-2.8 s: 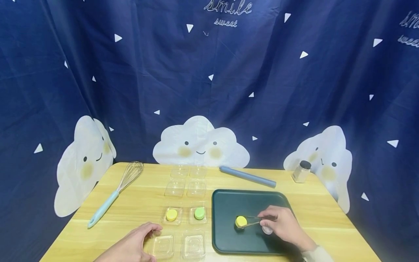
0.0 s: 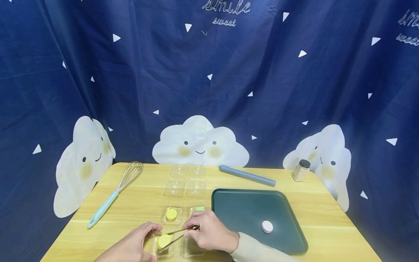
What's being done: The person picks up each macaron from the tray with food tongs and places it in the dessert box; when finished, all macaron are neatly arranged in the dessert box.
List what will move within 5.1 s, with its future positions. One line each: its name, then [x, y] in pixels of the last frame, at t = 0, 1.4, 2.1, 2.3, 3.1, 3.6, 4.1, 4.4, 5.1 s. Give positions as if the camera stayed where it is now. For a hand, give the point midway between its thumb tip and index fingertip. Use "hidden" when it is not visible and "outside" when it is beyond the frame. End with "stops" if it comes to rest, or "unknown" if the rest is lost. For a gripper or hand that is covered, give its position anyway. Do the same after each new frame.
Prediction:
metal food tongs: [179, 235] [178, 237] [180, 233] [184, 226] [230, 194] [252, 197] [266, 204] [272, 211] [278, 223]
left hand: [159, 246] [158, 243] [158, 241] [157, 239] [172, 212] [187, 223] [191, 235] [190, 238] [190, 240]
right hand: [181, 235] [178, 238] [183, 231] [187, 225] [233, 196] [255, 199] [269, 206] [275, 213] [282, 226]

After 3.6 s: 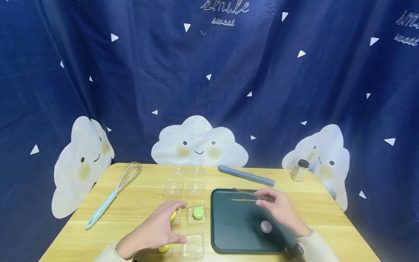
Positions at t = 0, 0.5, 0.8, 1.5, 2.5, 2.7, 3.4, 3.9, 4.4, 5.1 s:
metal food tongs: [251, 197] [265, 204] [271, 211] [277, 223] [277, 226] [277, 225] [274, 219] [271, 203] [258, 191] [233, 198]
pale pink macaron: [266, 227] [266, 227] [266, 227] [266, 227] [265, 227] [264, 225] [261, 219] [259, 202] [244, 189] [219, 200]
left hand: [185, 223] [190, 236] [189, 238] [188, 241] [190, 245] stops
right hand: [254, 199] [268, 206] [274, 213] [281, 226] [283, 228] [282, 226] [280, 221] [277, 205] [265, 193] [239, 199]

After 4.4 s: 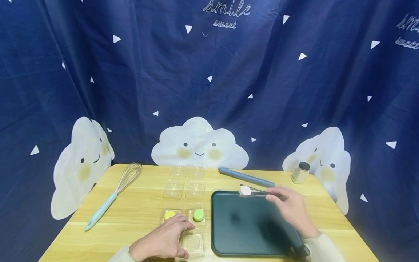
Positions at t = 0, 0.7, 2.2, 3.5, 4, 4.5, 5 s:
metal food tongs: [259, 193] [233, 200] [209, 233] [206, 235] [207, 234] [210, 231] [216, 219]
pale pink macaron: [245, 191] [219, 202] [197, 239] stops
right hand: [265, 195] [239, 201] [213, 231] [209, 234] [212, 232] [215, 230] [223, 220]

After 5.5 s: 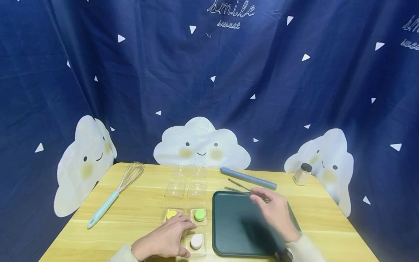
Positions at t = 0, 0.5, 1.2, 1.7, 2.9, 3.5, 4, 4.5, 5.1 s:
metal food tongs: [244, 190] [270, 179] [300, 188] [304, 201] [301, 203] [303, 207] stops
left hand: [192, 244] [193, 245] [193, 244] [193, 245] [194, 246] [192, 229] [171, 173] [166, 154] [169, 156]
right hand: [250, 194] [277, 184] [309, 195] [313, 201] [308, 206] [310, 189] [283, 160] [236, 149] [196, 154]

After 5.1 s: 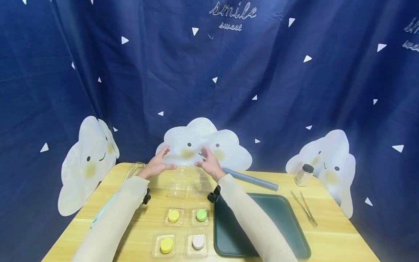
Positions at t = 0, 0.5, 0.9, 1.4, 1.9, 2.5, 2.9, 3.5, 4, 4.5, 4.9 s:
clear plastic dessert box lid: [181, 174] [181, 174] [181, 174] [181, 174] [181, 173] [183, 168] [187, 161] [188, 158] [188, 159] [185, 173] [185, 175]
left hand: [171, 156] [174, 165] [175, 169] [177, 174] [176, 176] [179, 166] [180, 162] [181, 158] [175, 156] [179, 171] [179, 172]
right hand: [198, 154] [187, 165] [188, 165] [188, 168] [187, 169] [187, 164] [188, 159] [188, 158] [188, 158] [183, 170] [184, 172]

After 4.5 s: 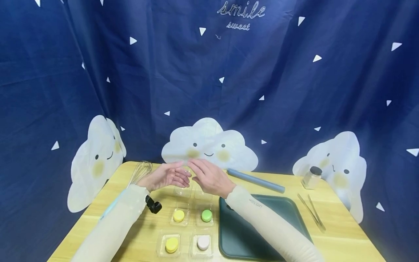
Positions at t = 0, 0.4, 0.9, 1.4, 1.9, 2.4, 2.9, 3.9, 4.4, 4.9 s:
clear plastic dessert box lid: [191, 173] [191, 175] [192, 175] [190, 177] [188, 190] [181, 206] [180, 210] [179, 213] stops
left hand: [185, 171] [185, 172] [184, 170] [184, 175] [181, 189] [175, 205] [174, 210] [176, 214] stops
right hand: [189, 170] [189, 172] [189, 170] [190, 174] [187, 189] [182, 207] [181, 212] stops

